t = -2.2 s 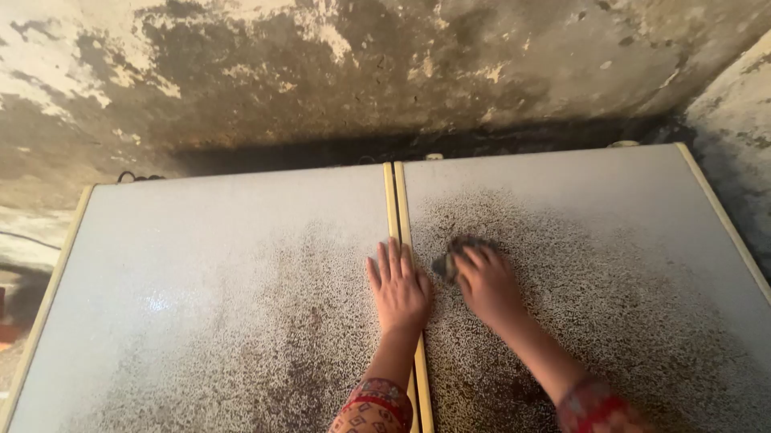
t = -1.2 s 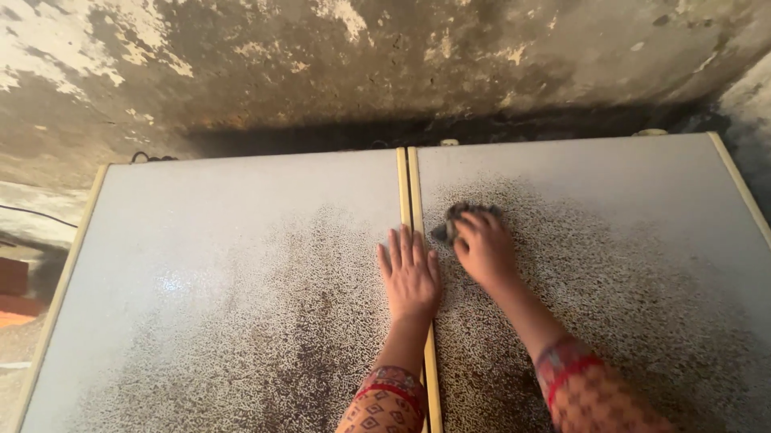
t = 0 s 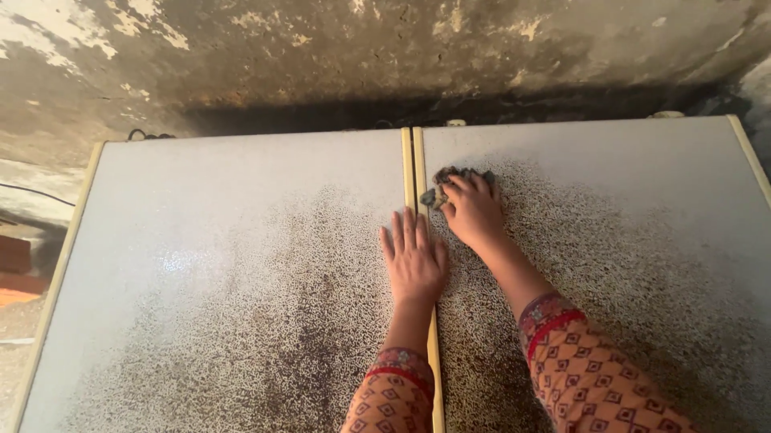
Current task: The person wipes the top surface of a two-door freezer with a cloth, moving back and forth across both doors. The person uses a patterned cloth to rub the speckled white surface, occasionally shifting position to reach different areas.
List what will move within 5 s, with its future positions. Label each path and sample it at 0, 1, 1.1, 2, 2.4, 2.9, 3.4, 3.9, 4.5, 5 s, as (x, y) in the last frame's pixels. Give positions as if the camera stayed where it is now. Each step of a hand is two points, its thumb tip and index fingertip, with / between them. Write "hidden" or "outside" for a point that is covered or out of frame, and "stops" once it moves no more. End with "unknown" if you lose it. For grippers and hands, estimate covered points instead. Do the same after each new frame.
grey-green patterned cloth: (459, 184) (487, 192) (487, 202) (481, 184) (473, 208) (476, 227) (478, 215) (509, 237) (531, 235) (538, 199)
right hand: (444, 206)/(445, 188) (473, 214)/(474, 201) (473, 226)/(475, 213) (458, 201)/(469, 185) (459, 231)/(464, 213) (461, 243)/(460, 227) (463, 235)/(464, 216) (491, 254)/(493, 240) (514, 250)/(518, 238) (515, 208)/(518, 203)

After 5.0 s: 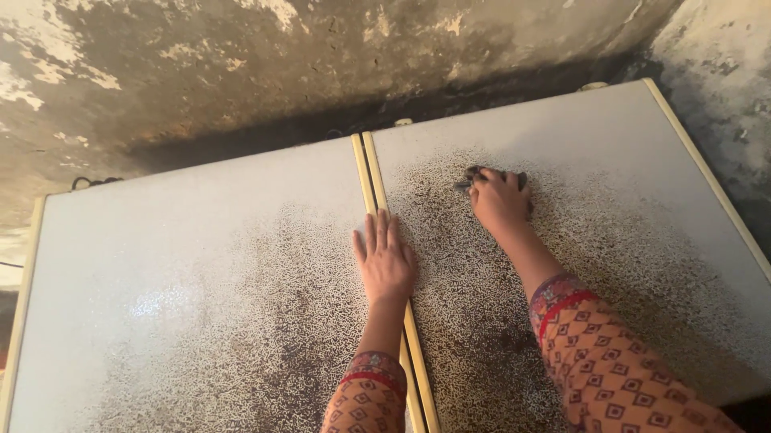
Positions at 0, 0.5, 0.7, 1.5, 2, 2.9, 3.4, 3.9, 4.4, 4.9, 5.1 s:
grey-green patterned cloth: (492, 180) (471, 258) (455, 219) (634, 289) (627, 269) (612, 241) (594, 238) (588, 232) (573, 234) (546, 312) (544, 290)
left hand: (402, 240)/(389, 212) (402, 239)/(391, 212) (400, 239)/(388, 210) (457, 256)/(439, 226) (511, 273)/(485, 237) (512, 271)/(487, 234) (509, 270)/(485, 233) (510, 269)/(485, 234) (509, 269)/(485, 234) (497, 272)/(487, 240) (474, 312)/(473, 279)
right hand: (472, 192)/(475, 187) (452, 281)/(453, 263) (437, 238)/(437, 223) (609, 300)/(618, 285) (601, 279)/(607, 267) (590, 252)/(595, 236) (572, 253)/(578, 235) (569, 245)/(573, 231) (553, 253)/(556, 233) (522, 329)/(520, 310) (520, 307)/(519, 287)

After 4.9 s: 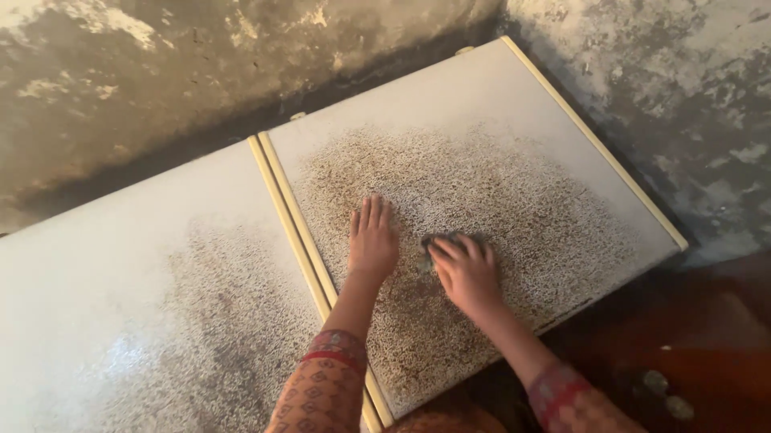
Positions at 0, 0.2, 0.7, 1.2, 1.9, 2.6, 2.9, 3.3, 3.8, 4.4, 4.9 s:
grey-green patterned cloth: (451, 245) (446, 227) (434, 291) (387, 247) (378, 284) (495, 269) (489, 277) (490, 288) (484, 283) (481, 272) (485, 268)
left hand: (399, 222)/(387, 197) (386, 261)/(381, 233) (331, 275)/(320, 254) (334, 277)/(322, 255) (333, 276)/(319, 255) (337, 282)/(321, 258) (339, 283)/(320, 257) (340, 284)/(319, 257) (385, 305)/(370, 274) stops
right hand: (434, 266)/(431, 250) (429, 248)/(426, 232) (419, 319)/(409, 300) (373, 273)/(363, 257) (356, 319)/(348, 298) (471, 287)/(477, 270) (463, 294)/(468, 274) (464, 313)/(471, 287) (460, 308)/(465, 279) (456, 293)/(468, 263) (462, 289)/(470, 265)

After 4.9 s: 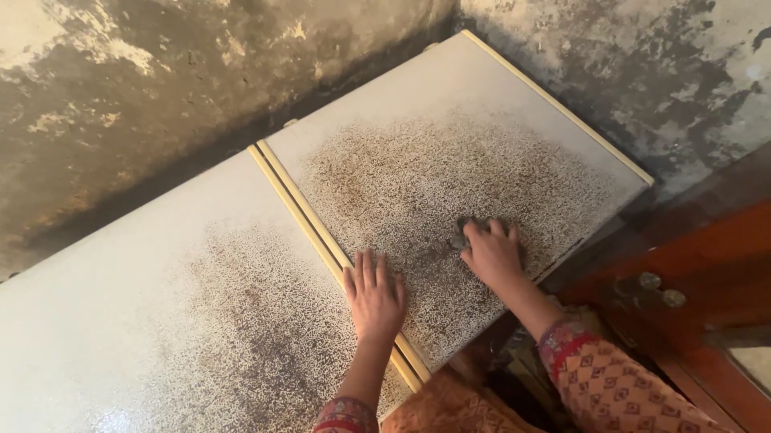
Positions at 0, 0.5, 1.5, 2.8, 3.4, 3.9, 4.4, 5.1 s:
grey-green patterned cloth: (482, 231) (475, 228) (522, 273) (517, 305) (506, 299) (473, 330) (493, 296) (480, 310)
left hand: (401, 274)/(380, 252) (400, 273)/(379, 252) (401, 277)/(381, 253) (407, 277)/(388, 254) (423, 322)/(401, 293) stops
right hand: (465, 254)/(469, 232) (467, 248)/(468, 227) (514, 292)/(517, 276) (508, 326)/(506, 303) (496, 325)/(490, 300) (466, 358)/(455, 335) (494, 323)/(485, 305) (479, 339)/(475, 320)

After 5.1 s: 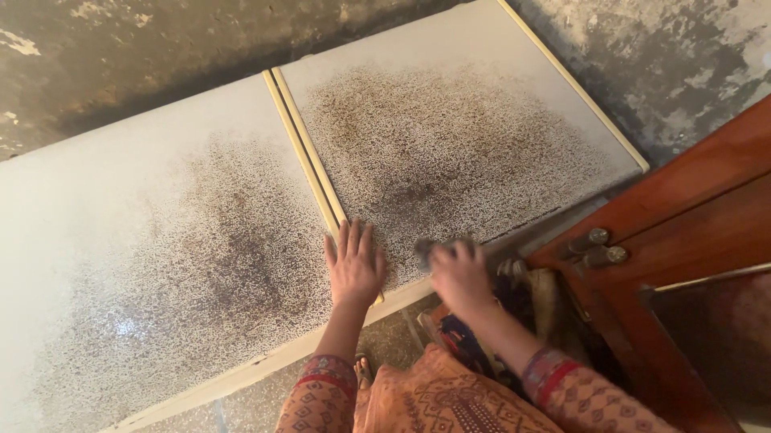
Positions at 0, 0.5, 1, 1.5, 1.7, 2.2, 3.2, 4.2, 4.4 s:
grey-green patterned cloth: (441, 251) (491, 228) (474, 236) (429, 260) (488, 234) (421, 266) (436, 203) (431, 215) (425, 216)
left hand: (380, 247)/(367, 221) (381, 247)/(368, 222) (381, 247)/(366, 222) (382, 248)/(368, 223) (382, 248)/(368, 222) (385, 245)/(371, 219) (344, 261)/(324, 238) (338, 259)/(319, 236) (336, 258)/(318, 235)
right hand: (434, 276)/(435, 260) (477, 247)/(481, 234) (461, 259)/(464, 239) (422, 280)/(423, 260) (476, 250)/(479, 235) (414, 288)/(409, 269) (460, 233)/(468, 202) (438, 248)/(446, 228) (429, 225)/(438, 223)

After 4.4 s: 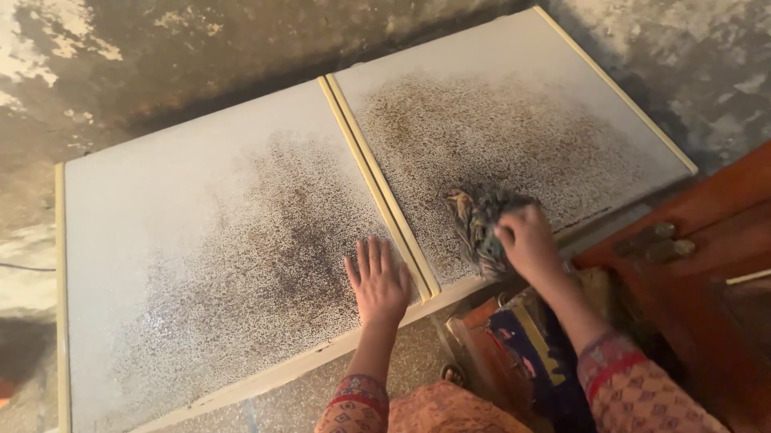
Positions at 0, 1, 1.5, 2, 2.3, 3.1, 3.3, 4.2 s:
grey-green patterned cloth: (489, 221) (481, 229) (490, 226) (487, 231) (490, 234) (506, 186) (501, 200) (507, 223)
right hand: (494, 230)/(503, 228) (449, 291)/(464, 278) (518, 261)/(525, 259) (503, 272)/(507, 273) (464, 291)/(471, 289) (569, 136)/(578, 131) (562, 197)/(577, 181) (518, 274)/(519, 270)

